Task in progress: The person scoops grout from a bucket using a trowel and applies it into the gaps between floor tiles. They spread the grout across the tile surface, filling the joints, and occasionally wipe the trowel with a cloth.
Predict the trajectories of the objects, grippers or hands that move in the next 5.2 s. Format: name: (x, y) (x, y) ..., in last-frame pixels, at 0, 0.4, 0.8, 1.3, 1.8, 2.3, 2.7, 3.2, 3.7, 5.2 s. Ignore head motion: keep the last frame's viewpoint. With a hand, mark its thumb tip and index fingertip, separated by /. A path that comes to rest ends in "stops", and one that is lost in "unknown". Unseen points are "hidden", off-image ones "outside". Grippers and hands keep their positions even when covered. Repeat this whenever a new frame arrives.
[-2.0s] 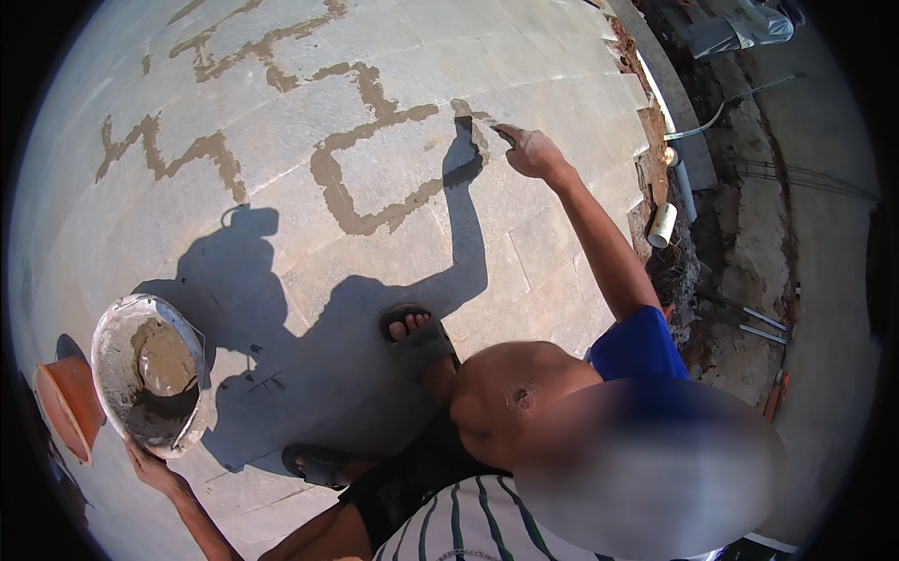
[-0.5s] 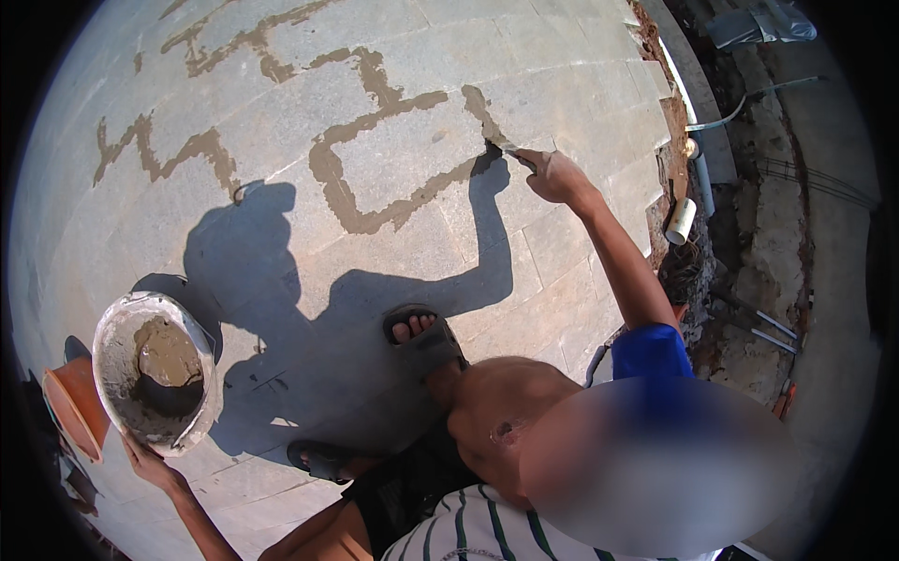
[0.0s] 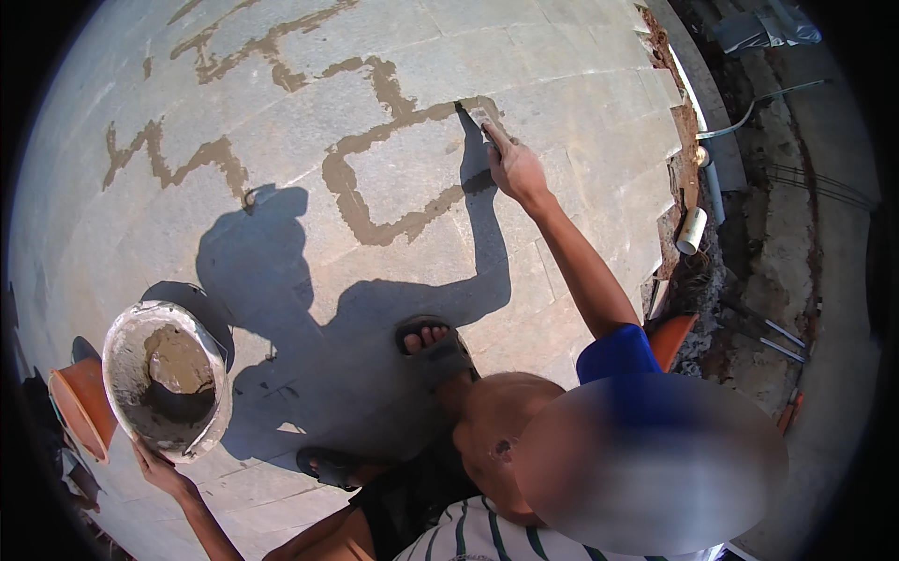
white grout bucket: (166, 380) (165, 381) (168, 378) (171, 381) (170, 376) (177, 344) (170, 372) (175, 366) (180, 369) (231, 207)
small metal trowel: (486, 125) (496, 129) (470, 107) (484, 118) (495, 118) (487, 120) (482, 122) (478, 103) (487, 105) (270, 273)
left hand: (135, 442)/(132, 432) (136, 443)/(134, 434) (137, 442)/(134, 433) (139, 443)/(138, 433) (136, 437)/(135, 427) (136, 401)/(138, 394) (139, 435)/(139, 426) (148, 431)/(147, 421) (146, 433)/(143, 415) (130, 210)/(133, 180)
right hand: (492, 153)/(488, 127) (506, 143)/(504, 124) (458, 136)/(464, 139) (496, 145)/(489, 119) (512, 127)/(503, 135) (484, 141)/(487, 125) (473, 146)/(481, 132) (466, 130)/(472, 131) (487, 138)/(490, 117) (298, 274)/(272, 273)

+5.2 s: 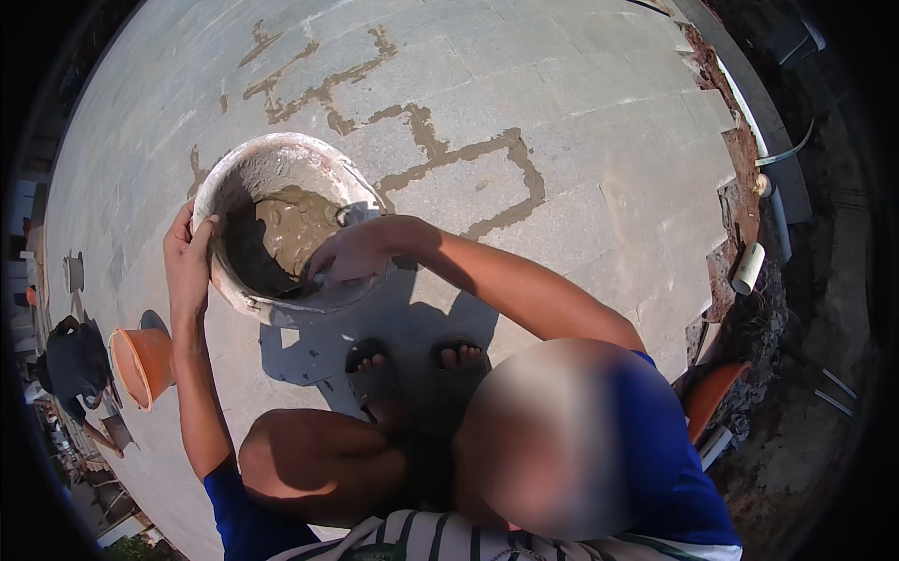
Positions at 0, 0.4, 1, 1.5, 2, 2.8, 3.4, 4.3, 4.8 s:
white grout bucket: (288, 227) (261, 220) (234, 249) (233, 249) (233, 251) (268, 223) (259, 228) (252, 231) (249, 231)
small metal trowel: (315, 280) (476, 228) (602, 216) (617, 200) (624, 235) (278, 242) (375, 135) (502, 68) (488, 72)
left hand: (209, 218)/(213, 197) (185, 238)/(189, 224) (167, 254)/(167, 249) (166, 260)/(170, 254) (171, 264)/(177, 257) (208, 225)/(209, 215) (194, 245)/(195, 237) (190, 257)/(194, 250) (189, 258)/(195, 251)
right hand: (334, 284)/(318, 281) (501, 241)/(475, 223) (593, 241)/(607, 222) (629, 223)/(625, 201) (644, 259)/(633, 241) (294, 260)/(285, 251) (390, 140)/(376, 139) (503, 82)/(506, 74) (499, 81)/(495, 79)

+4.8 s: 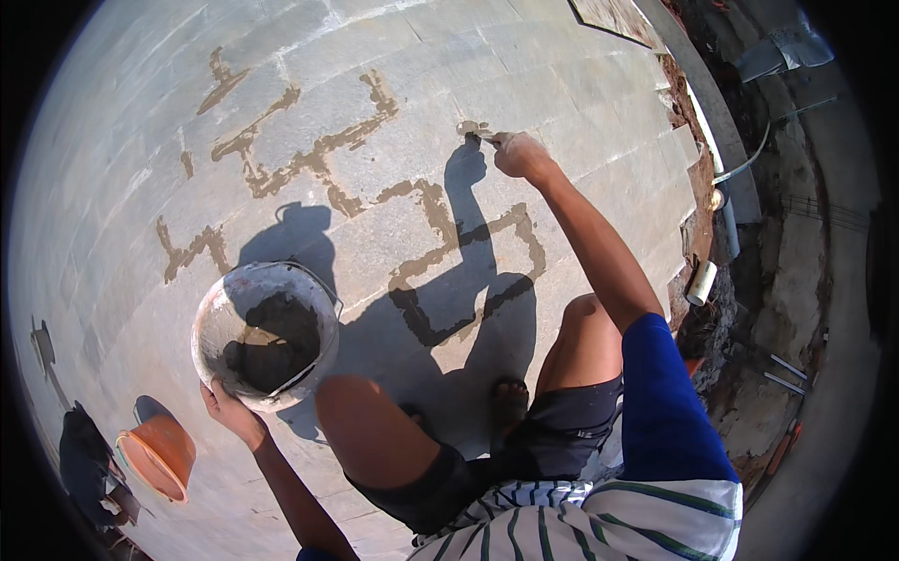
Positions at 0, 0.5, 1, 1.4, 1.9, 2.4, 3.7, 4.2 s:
small metal trowel: (489, 137) (483, 165) (490, 125) (484, 155) (482, 175) (493, 165) (465, 179) (470, 180)
left hand: (214, 380)/(215, 368) (211, 377)/(212, 365) (215, 390)/(213, 376) (221, 391)/(219, 377) (219, 385)/(219, 372) (225, 393)/(222, 380) (224, 393)/(222, 379) (230, 396)/(228, 383)
right hand: (502, 150)/(494, 143) (492, 182)/(487, 173) (497, 140)/(497, 136) (494, 167)/(489, 161) (481, 198)/(484, 181) (500, 183)/(496, 173) (460, 195)/(467, 191) (475, 206)/(475, 183)

